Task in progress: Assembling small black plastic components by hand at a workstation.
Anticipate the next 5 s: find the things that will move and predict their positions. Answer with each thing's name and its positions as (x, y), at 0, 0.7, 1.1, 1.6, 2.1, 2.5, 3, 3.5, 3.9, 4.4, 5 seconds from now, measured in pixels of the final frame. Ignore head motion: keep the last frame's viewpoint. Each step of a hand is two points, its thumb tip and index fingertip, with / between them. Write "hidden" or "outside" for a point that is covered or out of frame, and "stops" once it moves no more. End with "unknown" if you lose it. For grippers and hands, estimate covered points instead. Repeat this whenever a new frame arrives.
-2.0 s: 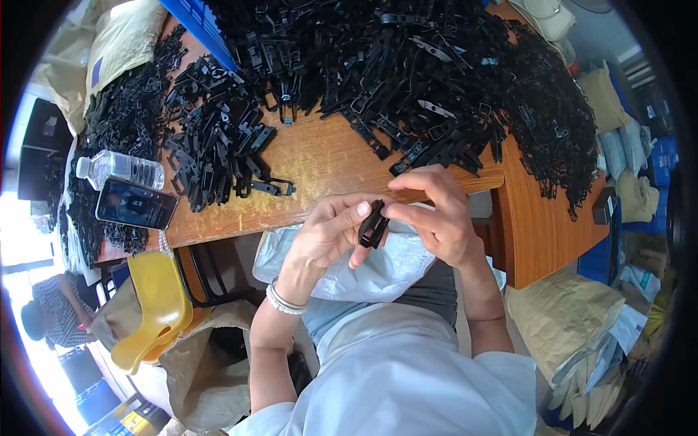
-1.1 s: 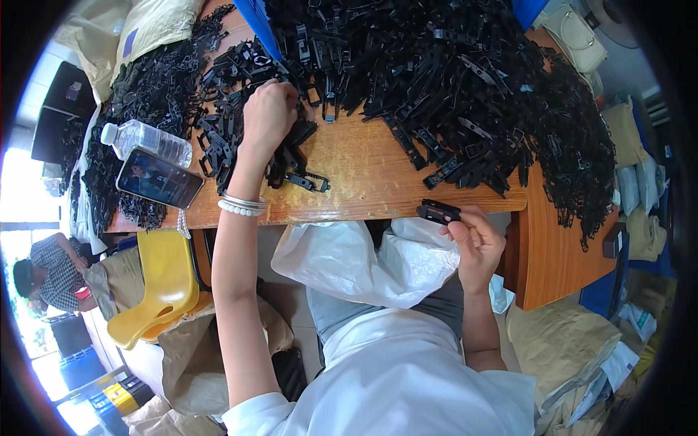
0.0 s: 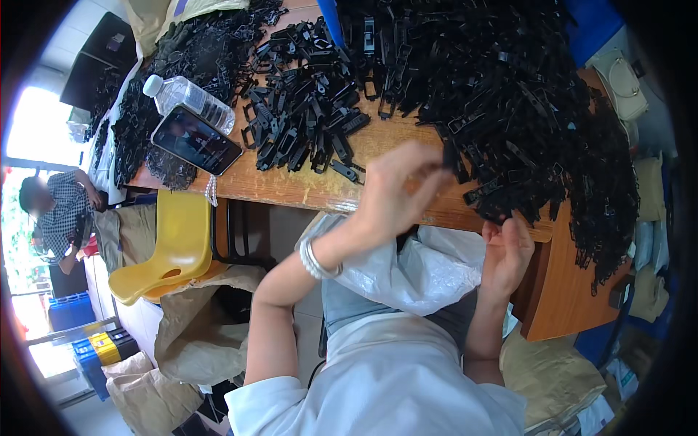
black plastic clip frame: (493, 213) (452, 215) (443, 215) (431, 219) (454, 227) (437, 237) (433, 238) (422, 222) (424, 219) (421, 230) (414, 259)
black plastic clip frame: (348, 171) (348, 171) (348, 171) (348, 171) (348, 171) (348, 171) (348, 171) (348, 171) (348, 171) (348, 171) (365, 162)
black plastic clip lever: (448, 159) (438, 211) (437, 209) (428, 217) hidden hidden hidden hidden hidden hidden hidden
black plastic clip lever: hidden hidden hidden hidden hidden hidden (342, 72) (423, 195) (423, 204) (425, 222) hidden
left hand: (438, 170)/(439, 155) (416, 213)/(427, 208) (440, 223)/(437, 223) (444, 233)/(436, 233) (380, 131)/(382, 127) (329, 87)/(327, 86) (341, 65)/(339, 65) (406, 204)/(412, 196) (423, 228)/(427, 207) (418, 245)/(426, 216) (356, 175)/(365, 164)
right hand: (505, 221)/(496, 212) (478, 219)/(469, 214) (460, 225)/(460, 221) (445, 232)/(447, 212) (474, 236)/(471, 218) (458, 244)/(453, 230) (453, 245)/(449, 232) (451, 221)/(439, 204) (442, 226)/(448, 207) (440, 236)/(448, 208) (522, 246)/(517, 239)

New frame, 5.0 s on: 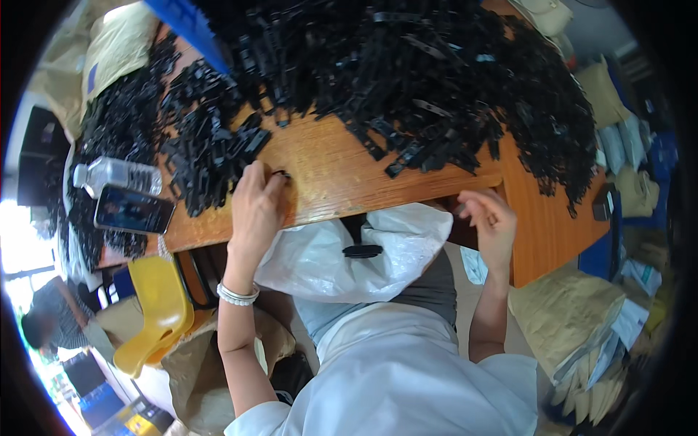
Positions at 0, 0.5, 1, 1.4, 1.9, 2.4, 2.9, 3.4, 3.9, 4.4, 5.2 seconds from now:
black plastic clip frame: (279, 177) (299, 143) (322, 183) (331, 189) (388, 213) (419, 201) (405, 180) (374, 194) (359, 212) (356, 214) (371, 212)
black plastic clip lever: hidden hidden hidden hidden hidden hidden (352, 162) (362, 194) (354, 207) (354, 211) hidden
small black spring clip: hidden hidden hidden (542, 182) (411, 211) hidden hidden hidden hidden hidden hidden
left hand: (276, 192)/(280, 179) (297, 139)/(288, 139) (321, 194)/(317, 167) (334, 198)/(325, 171) (384, 227)/(380, 199) (374, 194)/(372, 176) (346, 174)/(344, 167) (347, 207)/(349, 204) (374, 218)/(369, 208) (369, 221)/(363, 223) (257, 105)/(262, 93)
right hand: (471, 199)/(463, 193) (528, 168)/(531, 160) (525, 178)/(529, 159) (544, 178)/(546, 174) (423, 228)/(423, 216) (421, 219)/(425, 207) (423, 188)/(416, 181) (400, 189)/(390, 189) (379, 226)/(382, 213) (374, 225)/(370, 207) (390, 217)/(384, 204)

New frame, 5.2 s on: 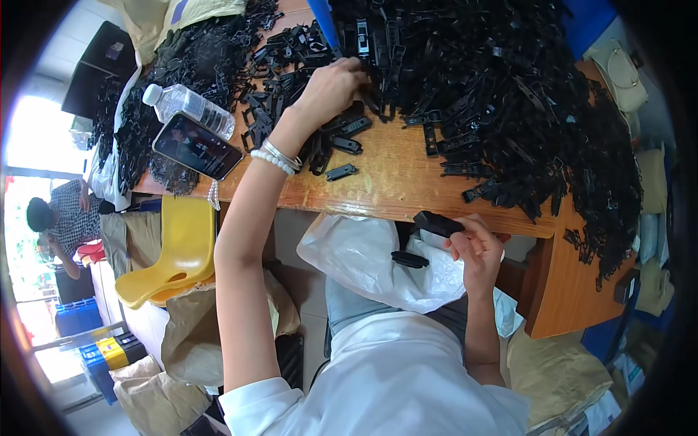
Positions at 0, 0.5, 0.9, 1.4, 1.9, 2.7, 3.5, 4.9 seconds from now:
black plastic clip frame: (438, 225) (441, 214) (432, 228) (429, 235) (446, 241) (428, 250) hidden hidden
black plastic clip frame: (341, 171) (341, 171) (341, 171) (341, 171) (341, 171) (344, 172) (389, 182) (463, 212)
black plastic clip lever: hidden hidden (430, 208) (425, 221) (447, 220) hidden hidden hidden
left hand: (354, 88)/(362, 78) (387, 112)/(397, 108) (431, 240)/(435, 201) (423, 251)/(432, 215) (436, 252)/(445, 210) (346, 183)/(341, 162) (398, 194)/(395, 165) (404, 133)/(405, 128)
right hand: (453, 235)/(450, 221) (457, 225)/(454, 208) (447, 236)/(451, 214) (441, 240)/(447, 205) (455, 242)/(456, 216) (450, 256)/(444, 243) (570, 232)/(580, 225) (473, 227)/(473, 217)

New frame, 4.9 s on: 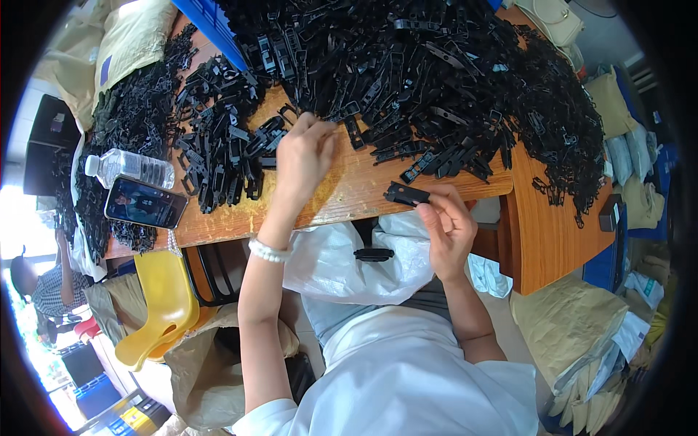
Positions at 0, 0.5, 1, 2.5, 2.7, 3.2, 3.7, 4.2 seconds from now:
black plastic clip frame: (407, 195) (393, 179) (364, 196) (378, 211) (382, 212) (373, 224) (362, 234) hidden
black plastic clip lever: hidden (364, 171) (360, 192) hidden hidden hidden hidden hidden
black plastic clip lever: hidden hidden hidden (370, 190) (369, 198) (369, 217) hidden hidden
left hand: (331, 133)/(330, 129) (349, 179)/(350, 169) (380, 202)/(379, 202) (362, 206)/(360, 179) (375, 227)/(368, 190) (372, 242)/(369, 209) (279, 155)/(281, 148) (298, 128)/(301, 118)
right hand: (422, 207)/(420, 197) (412, 187)/(406, 185) (382, 213)/(387, 202) (396, 213)/(393, 193) (397, 216)/(396, 196) (389, 222)/(386, 198) (400, 235)/(390, 226) (432, 231)/(426, 226)

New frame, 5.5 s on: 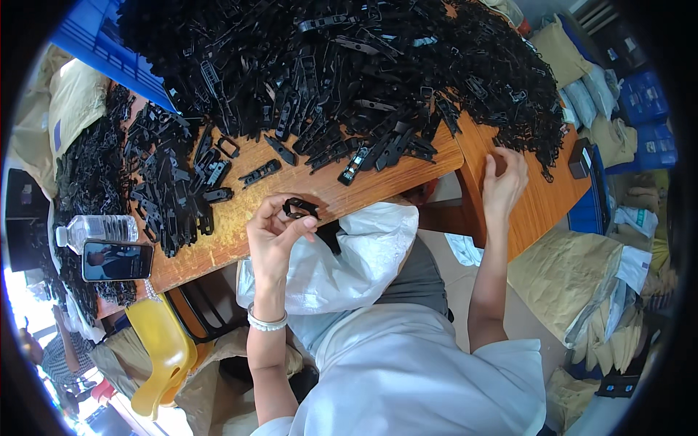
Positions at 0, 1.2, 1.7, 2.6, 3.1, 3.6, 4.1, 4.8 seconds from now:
black plastic clip frame: (301, 208) (332, 234) (352, 205) (329, 206) (314, 226) (336, 214) (335, 214) (322, 229)
black plastic clip lever: (260, 172) (260, 172) (268, 171) (315, 211) (307, 225) hidden hidden hidden
black plastic clip lever: hidden hidden hidden hidden hidden hidden (210, 154) (313, 216)
left hand: (309, 218)/(297, 200) (342, 240)/(327, 218) (267, 179)/(262, 164) (306, 224)/(305, 202) (326, 227)/(323, 222) (203, 139)/(201, 140) (211, 152)/(201, 142) (323, 250)/(308, 204)
right hand: (498, 157)/(501, 149) (361, 242)/(347, 229) (366, 211)/(360, 202) (347, 196)/(342, 203) (333, 230)/(337, 215) (354, 214)/(348, 200) (354, 215)/(346, 202) (341, 229)/(334, 209)

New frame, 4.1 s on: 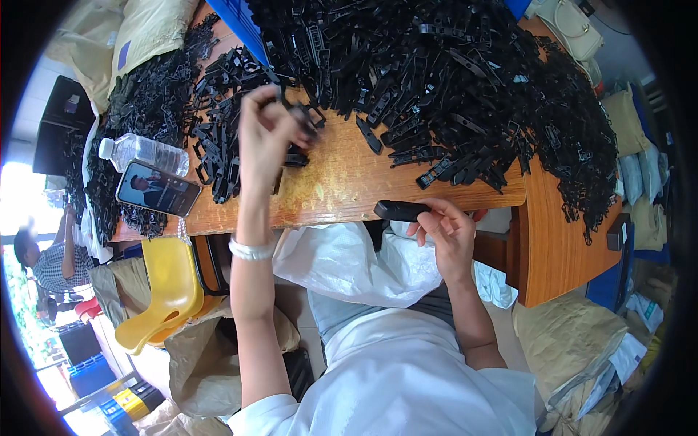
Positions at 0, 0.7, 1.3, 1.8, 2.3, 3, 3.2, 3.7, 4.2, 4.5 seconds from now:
black plastic clip frame: (402, 211) (390, 222) (390, 233) (386, 248) hidden hidden hidden hidden hidden hidden
black plastic clip frame: (314, 117) (314, 117) (314, 117) (317, 119) (309, 118) (410, 200) (414, 208) (437, 207) (403, 199) (403, 199)
black plastic clip lever: (297, 116) (386, 206) (388, 225) hidden hidden hidden hidden hidden hidden hidden
black plastic clip lever: (369, 135) (369, 135) (369, 135) (369, 135) (369, 135) (369, 135) (369, 135) (361, 130) (397, 191) (403, 191)
small black spring clip: hidden hidden hidden hidden hidden (443, 199) (418, 208) hidden hidden hidden
left hand: (299, 114)/(291, 101) (385, 242)/(385, 193) (384, 246)/(388, 214) (311, 131)/(319, 122) (311, 117)/(311, 110) (403, 212)/(406, 182) (408, 225)/(409, 191) (366, 139)/(350, 149) (377, 180)/(385, 192) (373, 175)/(385, 215)
right hand: (421, 217)/(416, 203) (407, 227)/(407, 207) (404, 234)/(405, 207) (406, 248)/(399, 235) (540, 180)/(541, 175) (459, 212)/(460, 203) (424, 225)/(423, 214) (437, 222)/(442, 211) (419, 204)/(420, 199) (422, 202)/(424, 200)

